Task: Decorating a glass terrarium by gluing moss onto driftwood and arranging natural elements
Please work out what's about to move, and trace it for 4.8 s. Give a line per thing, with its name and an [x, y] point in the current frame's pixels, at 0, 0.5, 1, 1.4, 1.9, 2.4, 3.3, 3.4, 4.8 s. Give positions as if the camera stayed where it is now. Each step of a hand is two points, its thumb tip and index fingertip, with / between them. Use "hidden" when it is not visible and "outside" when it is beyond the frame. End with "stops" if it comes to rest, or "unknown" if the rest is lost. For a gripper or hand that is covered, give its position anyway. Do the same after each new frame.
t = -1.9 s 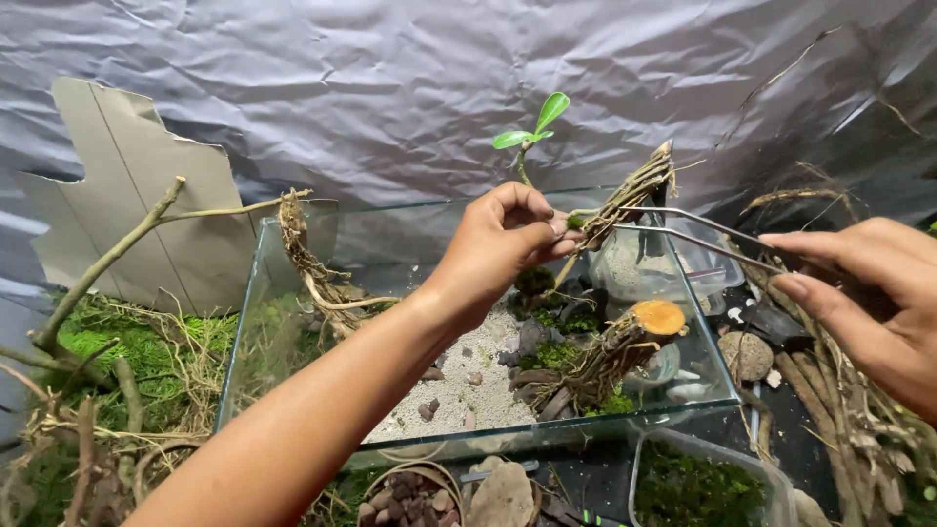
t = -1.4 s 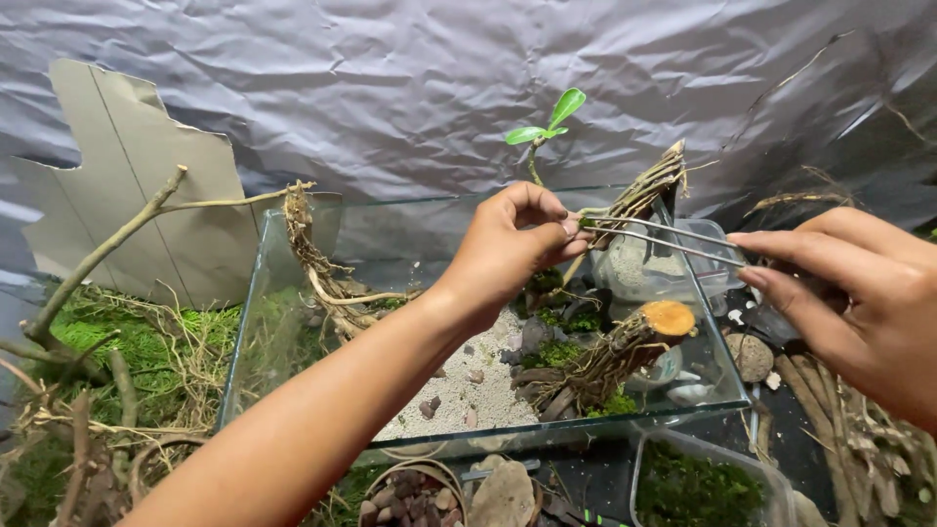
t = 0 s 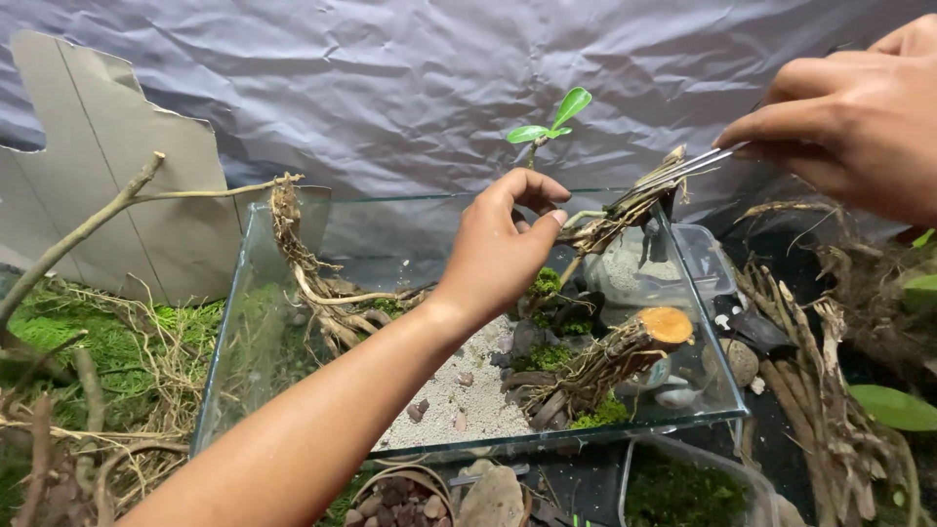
long curved metal tweezers: [695, 162] [695, 169] [706, 169] [701, 173] [701, 181] [718, 181] [722, 215] stops
left hand: [557, 216]/[564, 201] [561, 217]/[568, 204] [565, 217]/[571, 206] [568, 220]/[576, 209] [572, 238]/[609, 223] [569, 244]/[585, 238] [578, 252]/[605, 230] stops
right hand: [747, 150]/[721, 142] [741, 151]/[722, 144] [759, 150]/[737, 144] [749, 158]/[729, 149] [751, 174]/[728, 156] [767, 192]/[745, 159] [762, 222]/[755, 199] stops

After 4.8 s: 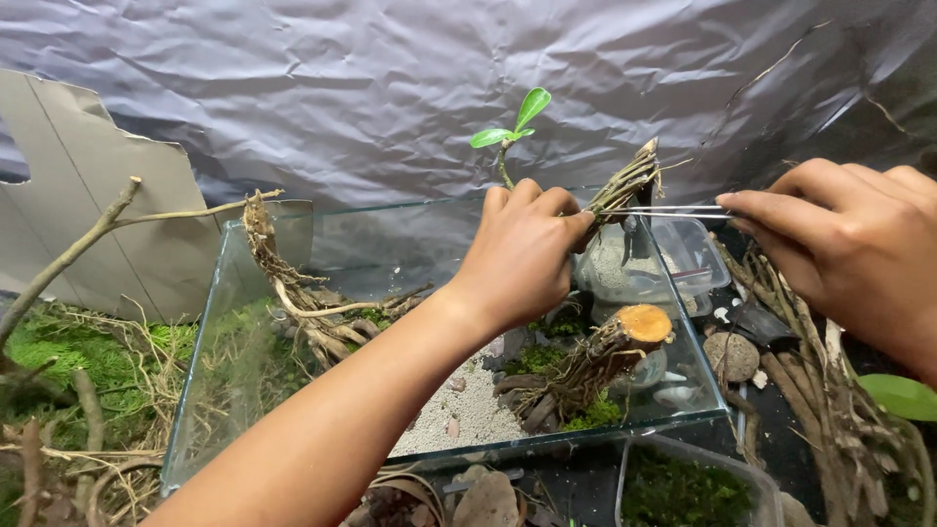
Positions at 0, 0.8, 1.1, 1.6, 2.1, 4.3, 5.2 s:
left hand: [553, 253]/[576, 237] [549, 245]/[579, 229] [550, 245]/[582, 228] [549, 242]/[572, 227] [552, 244]/[600, 211] [338, 330]/[311, 343] [254, 341]/[240, 335]

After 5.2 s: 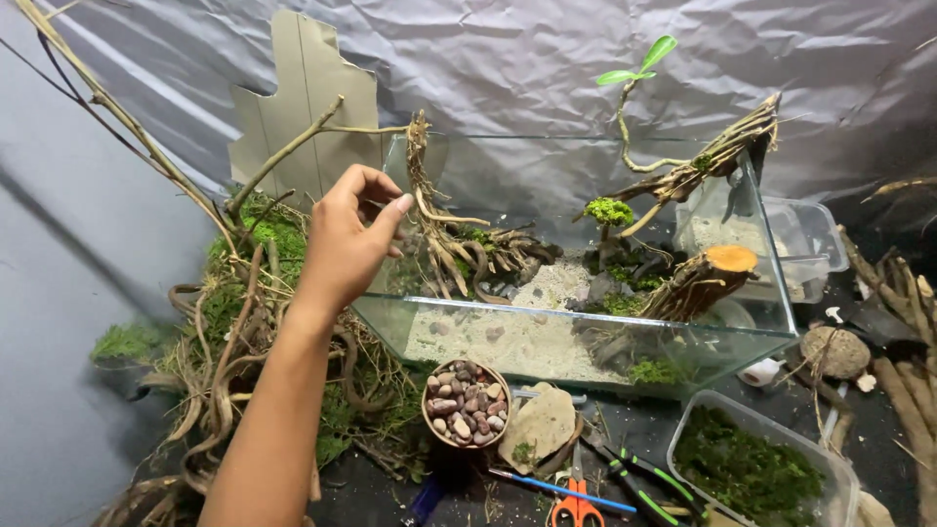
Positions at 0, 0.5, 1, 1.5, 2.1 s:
long curved metal tweezers: hidden hidden outside outside [713, 526]
left hand: [406, 203]/[398, 198] [413, 213]/[406, 213] [423, 209]/[413, 221] stops

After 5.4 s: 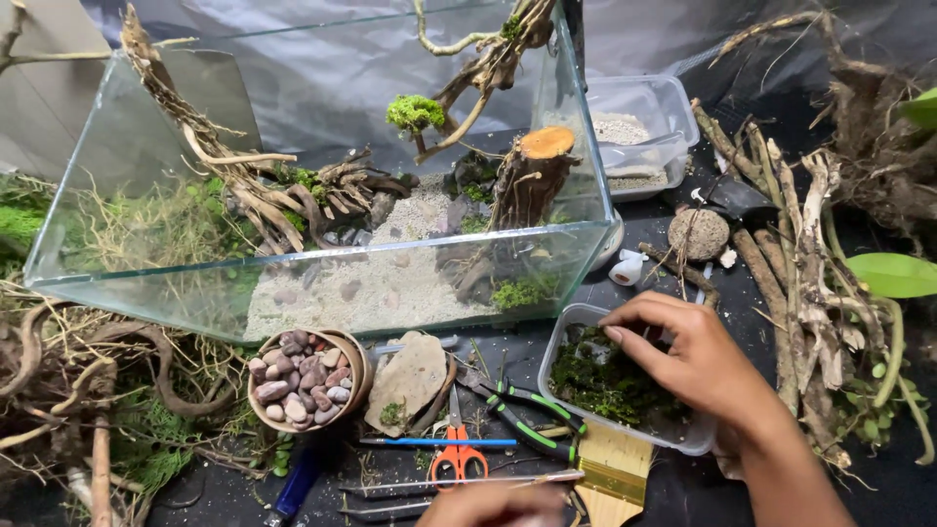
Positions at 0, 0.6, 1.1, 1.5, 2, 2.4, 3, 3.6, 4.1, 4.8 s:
small green moss tuft: hidden [607, 341] [606, 349] [611, 354] [603, 357] [608, 354] [562, 389] [574, 382] [575, 364] [594, 378]
left hand: outside/[564, 502] [591, 350]/[604, 325] [605, 366]/[585, 326] [599, 356]/[580, 327] [599, 352]/[579, 327] [593, 351]/[578, 339] [548, 385]/[537, 365] [563, 379]/[547, 360] [558, 368]/[555, 345] [586, 372]/[593, 369]
right hand: [611, 335]/[602, 331] [666, 336]/[645, 315] [621, 351]/[607, 324] [618, 350]/[605, 336] [617, 359]/[605, 345] [633, 348]/[621, 336] [610, 356]/[601, 345] [572, 398]/[563, 362] [608, 364]/[601, 342] [608, 377]/[593, 357]

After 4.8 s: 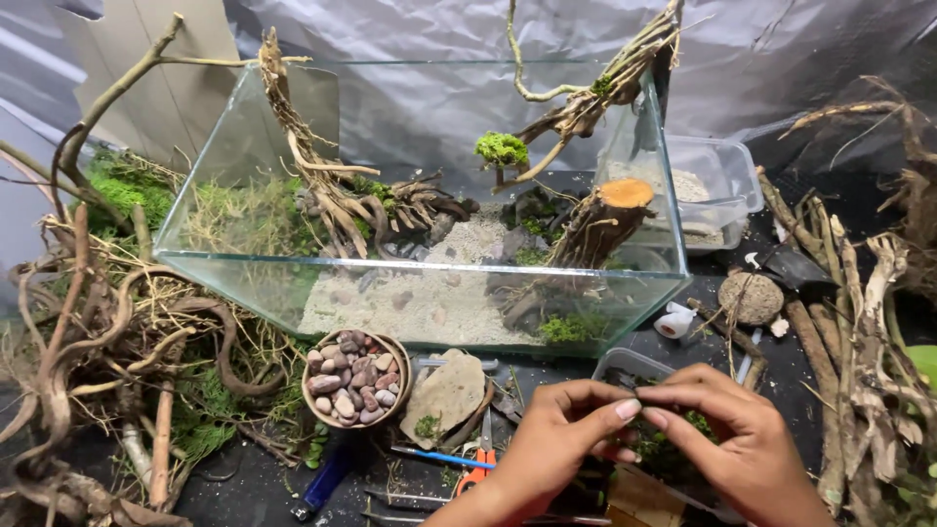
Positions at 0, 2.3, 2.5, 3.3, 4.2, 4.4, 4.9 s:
long curved metal tweezers: [427, 499] hidden [854, 122] outside outside outside outside
small green moss tuft: [638, 416] [505, 36] [497, 37] [510, 54] [512, 52] [511, 52] [503, 44]
left hand: [631, 408]/[637, 407] [481, 30]/[502, 43] [490, 26]/[486, 42] [499, 45]/[498, 60] stops

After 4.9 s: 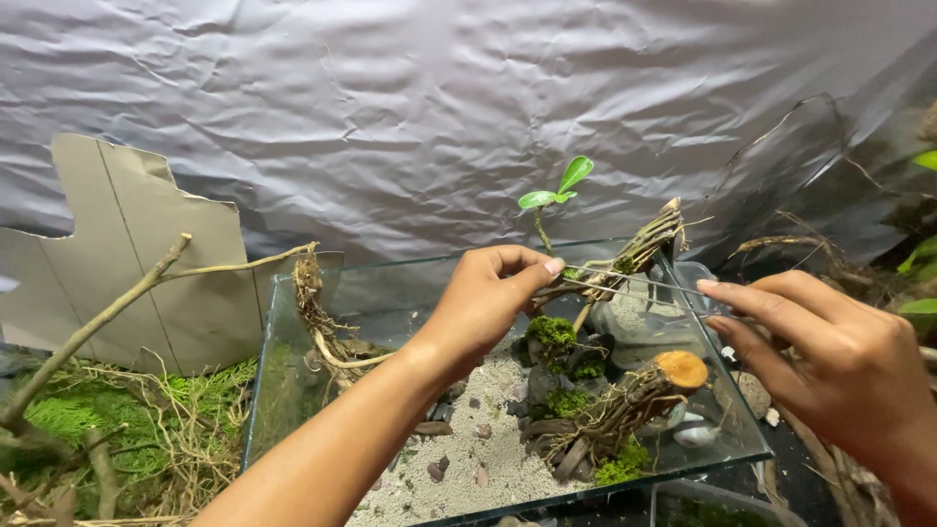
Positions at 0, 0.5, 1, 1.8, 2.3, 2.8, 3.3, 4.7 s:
long curved metal tweezers: [671, 293] [671, 290] [692, 283] [759, 230] [758, 231] [757, 224] [786, 229] [764, 252]
small green moss tuft: [571, 272] [568, 271] [584, 261] [650, 237] [648, 234] stops
left hand: [559, 265]/[558, 278] [551, 253]/[561, 276] [543, 246]/[563, 259] [559, 279]/[555, 287] [605, 306]/[600, 299] [605, 271]/[627, 252] [609, 268]/[634, 243] [604, 270]/[639, 235]
right hand: [716, 323]/[704, 285] [717, 317]/[706, 285] [740, 306]/[727, 275] [805, 242]/[789, 217] [798, 245]/[784, 217] [796, 235]/[783, 205] [832, 245]/[820, 216] [797, 264]/[792, 238]

